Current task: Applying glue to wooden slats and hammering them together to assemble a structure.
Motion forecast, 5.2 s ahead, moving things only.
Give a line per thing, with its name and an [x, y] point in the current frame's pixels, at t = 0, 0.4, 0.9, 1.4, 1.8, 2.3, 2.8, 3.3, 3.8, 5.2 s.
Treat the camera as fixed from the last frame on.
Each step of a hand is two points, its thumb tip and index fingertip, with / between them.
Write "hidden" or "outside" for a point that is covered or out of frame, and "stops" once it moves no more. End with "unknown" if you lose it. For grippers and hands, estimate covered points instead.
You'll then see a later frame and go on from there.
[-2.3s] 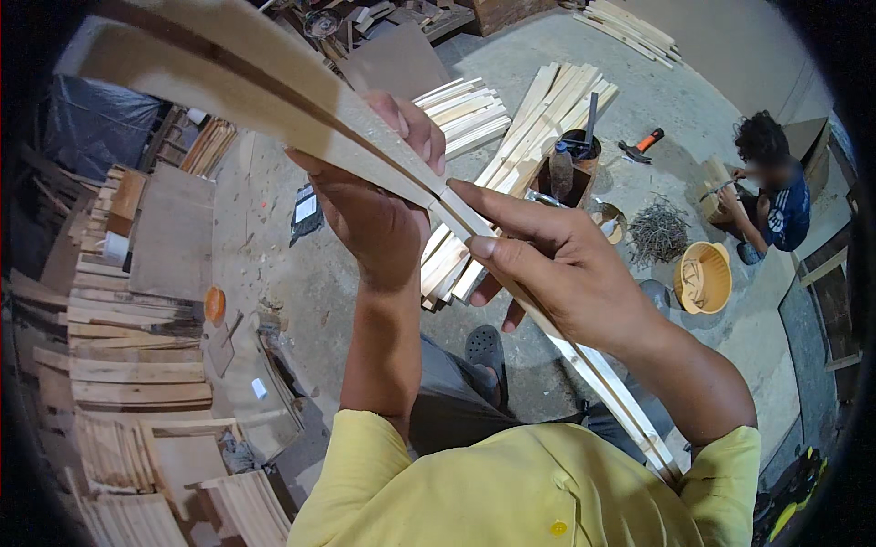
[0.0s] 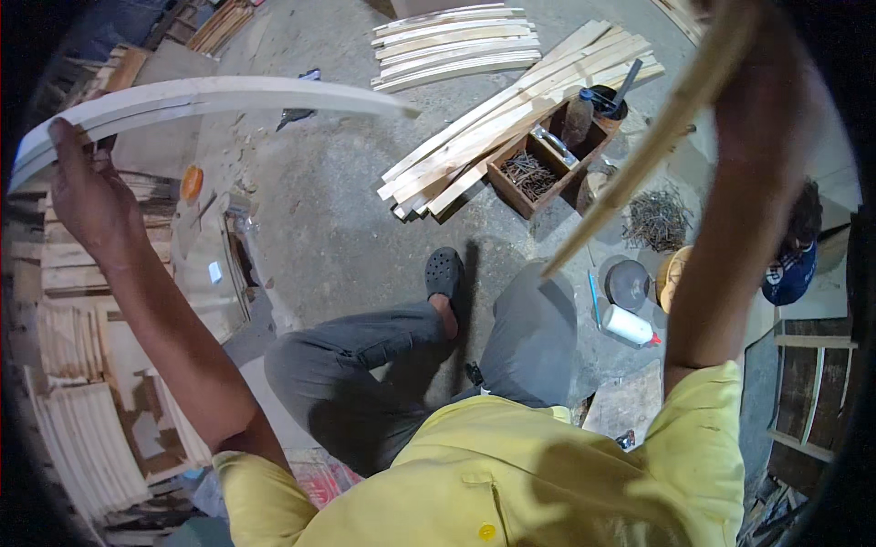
long pale wooden slat: [178, 98] [84, 150] [164, 117] [308, 98] [369, 103] [397, 103] [407, 109] [425, 110] [447, 112] [170, 113]
shorter wooden slat: [664, 130] [478, 169] [461, 182] [447, 164] [462, 156] [468, 154] [470, 157] [476, 159] [481, 156] [403, 138]
left hand: [61, 124]/[80, 109] [62, 191]/[71, 165] [137, 172]/[140, 124] [265, 130]/[262, 89] [327, 133]/[319, 97] [343, 139]/[335, 104] [349, 142]/[340, 107] [349, 148]/[341, 115] [421, 207]/[425, 172] [178, 129]/[206, 127]
right hand: outside [453, 137]/[487, 102] [436, 141]/[462, 107] [415, 147]/[431, 103] [431, 137]/[448, 102] [453, 112]/[450, 92] [458, 111]/[450, 94] [475, 92]/[481, 108] [494, 81]/[495, 79] [239, 149]/[293, 113]

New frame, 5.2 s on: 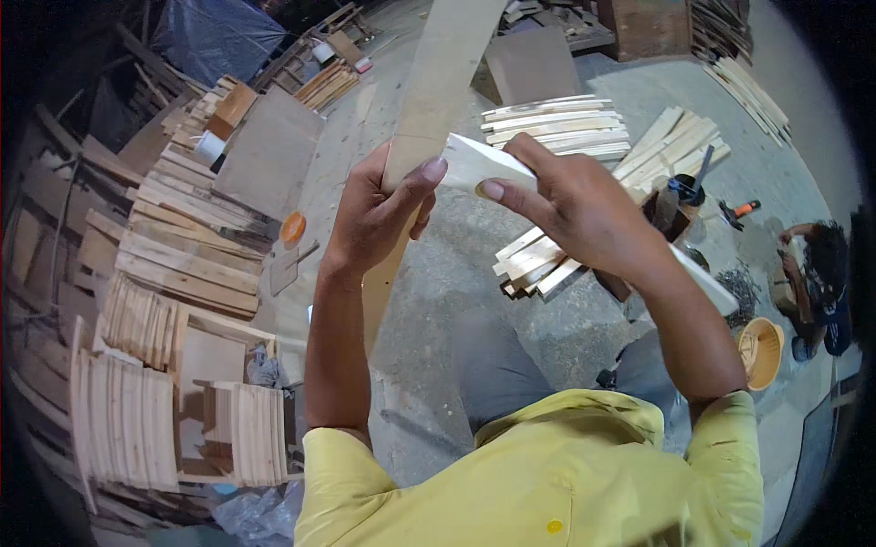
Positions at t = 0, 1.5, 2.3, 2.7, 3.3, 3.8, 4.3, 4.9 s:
long pale wooden slat: [418, 144] [360, 110] [610, 122] [595, 174] [600, 174] [612, 163] [599, 155] [527, 160]
shorter wooden slat: [602, 212] [614, 201] [604, 236] [600, 255] [606, 250] [618, 240] [626, 218] [585, 244]
left hand: [438, 159]/[439, 168] [371, 127]/[396, 158] [596, 141]/[557, 133] [613, 193]/[576, 171] [616, 194]/[585, 180] [624, 183]/[594, 159] [599, 170]/[585, 154] [514, 180]/[511, 139]
right hand: [490, 192]/[514, 179] [462, 182]/[497, 150] [564, 187]/[576, 174] [578, 211]/[589, 191] [589, 208]/[596, 192] [591, 212]/[606, 192] [698, 318]/[705, 315] [750, 369]/[749, 372]

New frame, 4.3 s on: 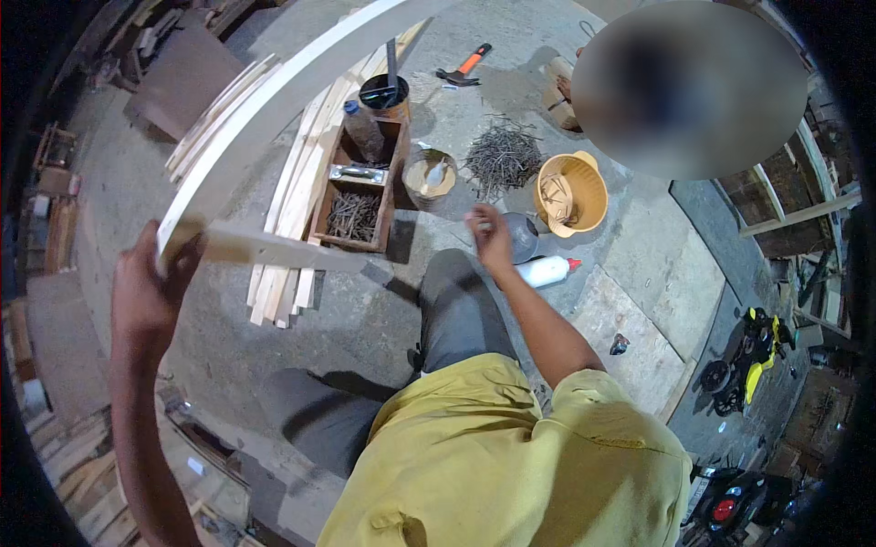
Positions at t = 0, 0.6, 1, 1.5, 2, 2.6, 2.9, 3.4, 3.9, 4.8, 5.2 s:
long pale wooden slat: [185, 219] [154, 270] [128, 281] [109, 282] [110, 284] [112, 281] [135, 282] [195, 222] [184, 230] [187, 218] [173, 223]
shorter wooden slat: [267, 249] [279, 271] [274, 279] [266, 291] [265, 289] [267, 286] [272, 276] [255, 246] [237, 283] [245, 273] [249, 260]
long steel nail: hidden hidden hidden hidden hidden hidden hidden hidden [159, 211] [163, 192] [165, 198]
left hand: [191, 242]/[174, 231] [155, 312]/[125, 272] [138, 322]/[125, 291] [122, 320]/[112, 300] [118, 319]/[108, 300] [120, 313]/[111, 297] [144, 320]/[119, 287] [209, 250]/[183, 237] [200, 243]/[176, 243] [200, 240]/[179, 225] [196, 240]/[168, 227]
right hand: [469, 219]/[477, 208] [574, 203]/[575, 205] [561, 192]/[565, 191] [574, 200]/[572, 200] [586, 190]/[587, 193] [567, 218]/[565, 217] [566, 222]/[567, 222] [550, 174]/[551, 172] [148, 182]/[159, 172] [166, 209]/[172, 184] [416, 157]/[426, 159]

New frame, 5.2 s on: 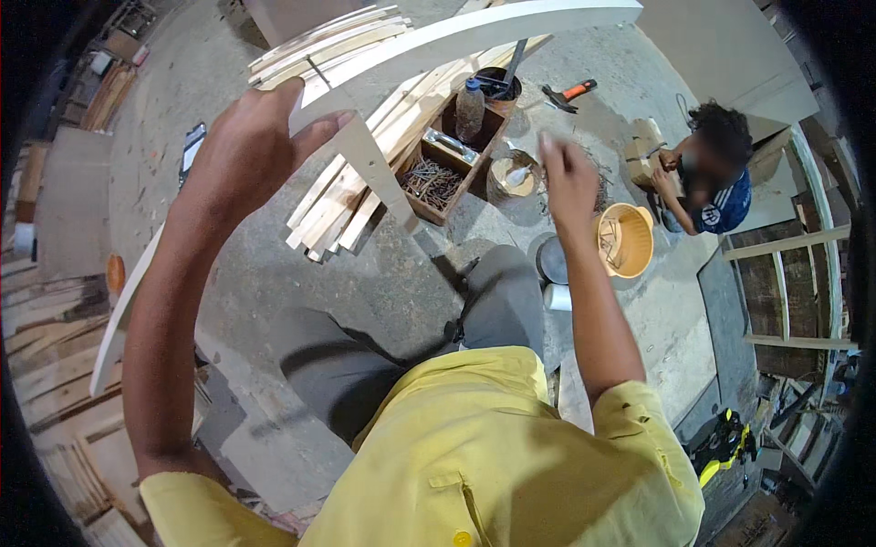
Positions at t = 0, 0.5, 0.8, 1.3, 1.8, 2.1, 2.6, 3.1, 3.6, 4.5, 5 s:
long pale wooden slat: [312, 98] [303, 91] [309, 83] [332, 80] stops
shorter wooden slat: [376, 171] [374, 184] [378, 179] [366, 185] [357, 186] [361, 182] [361, 182] [360, 181] [359, 184] [353, 188] [350, 188]
red-handled claw hammer: hidden hidden hidden [532, 276] [623, 162] [469, 4] outside outside outside hidden outside
long steel nail: [318, 71] [304, 66] [325, 58] [335, 50] [335, 52] [337, 55] [335, 55] [340, 56] stops
left hand: [334, 126]/[300, 101] [331, 112]/[298, 98] [341, 108]/[310, 91] [344, 102]/[307, 90] [346, 108]/[303, 100] [342, 109]/[302, 100] stops
right hand: [541, 154]/[543, 159] [526, 329]/[527, 328] [508, 316]/[512, 313] [545, 310]/[557, 300] [603, 224]/[599, 196] [553, 72]/[530, 11] outside outside outside unknown

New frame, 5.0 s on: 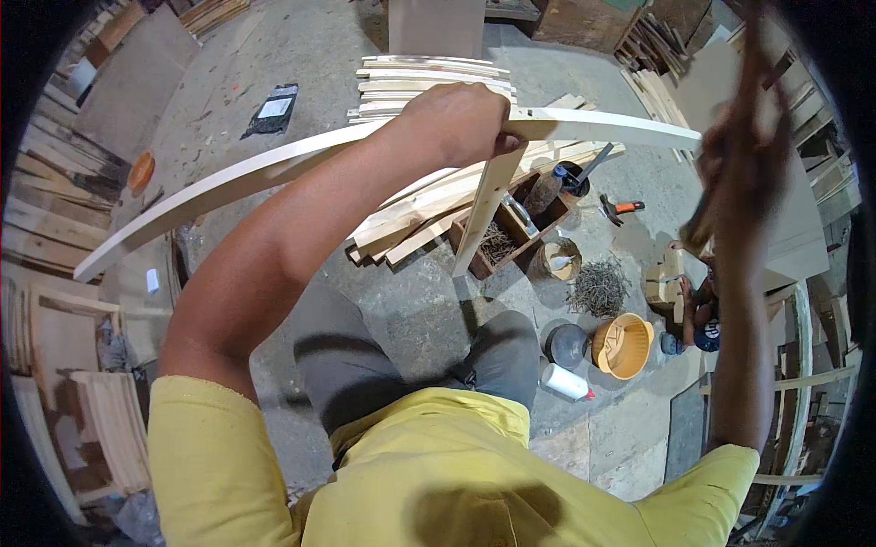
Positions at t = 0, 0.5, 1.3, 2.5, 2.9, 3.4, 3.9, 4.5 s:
long pale wooden slat: [513, 123] [504, 123] [491, 116] [439, 87] [396, 72] [410, 100] [474, 124] [482, 136]
shorter wooden slat: [483, 208] [483, 208] [480, 208] [463, 213] [437, 209] [455, 212] [495, 204] [481, 215]
red-handled claw hammer: [739, 123] [597, 117] [586, 235] [537, 321] stops
long steel nail: hidden hidden hidden hidden hidden hidden [649, 244] [527, 103]
left hand: [510, 146]/[482, 131] [508, 142]/[478, 125] [483, 141]/[467, 112] [416, 112]/[405, 99] [383, 97]/[379, 85] [394, 121]/[388, 102] [463, 149]/[458, 125] [480, 161]/[454, 133]
right hand: [705, 111]/[707, 72] [655, 143]/[638, 88] [577, 263]/[592, 234] [596, 334]/[597, 332] [597, 340]/[595, 341] [609, 344]/[609, 342] [649, 248]/[664, 227] [525, 102]/[544, 81]

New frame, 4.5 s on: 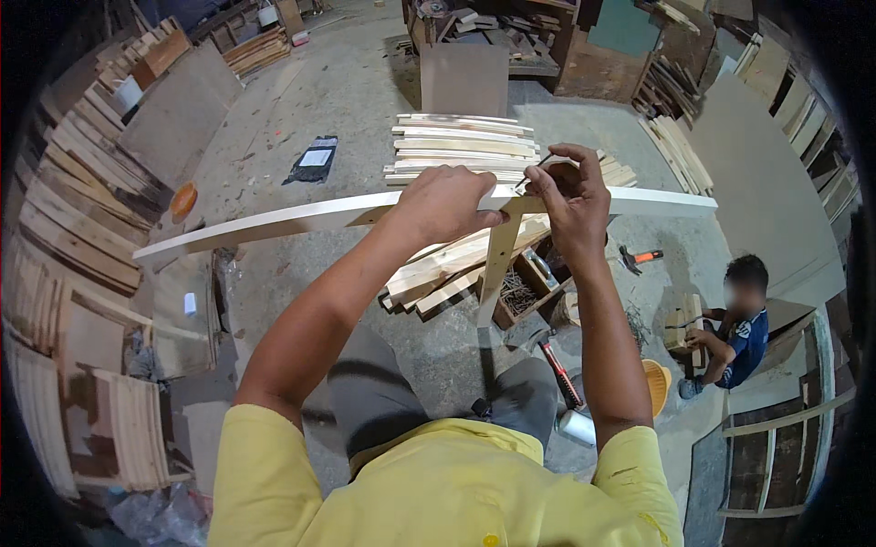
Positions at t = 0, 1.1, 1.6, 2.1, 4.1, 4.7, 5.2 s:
long pale wooden slat: [500, 198] [518, 200] [515, 194] [515, 195] [533, 198] stops
shorter wooden slat: [498, 267] [510, 267] [519, 261] [521, 264] [506, 269] stops
red-handled claw hammer: [557, 369] [557, 369] [557, 368] [563, 362] [602, 195] [753, 165] [784, 175]
long steel nail: [534, 170] [535, 172] [527, 166] [528, 167] [546, 191] stops
left hand: [498, 220]/[476, 195] [515, 221]/[495, 196] [509, 212]/[494, 188] [516, 214]/[491, 191] [527, 220]/[509, 200] stops
right hand: [533, 169]/[548, 149] [554, 181]/[578, 141] [564, 360]/[571, 355] [564, 370]/[571, 366] [706, 195]/[698, 158] [756, 182]/[749, 157] [758, 157]/[753, 120]

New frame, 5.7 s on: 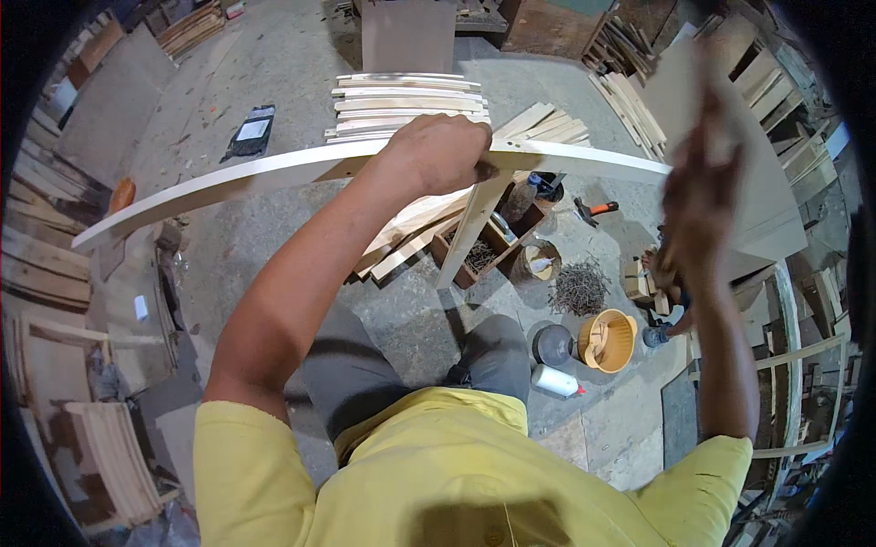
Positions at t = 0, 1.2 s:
long pale wooden slat: [495, 155] [433, 135]
red-handled claw hammer: [698, 150] [540, 337]
left hand: [490, 174]/[465, 152] [440, 150]/[410, 128]
right hand: [668, 149]/[668, 99] [542, 341]/[543, 342]

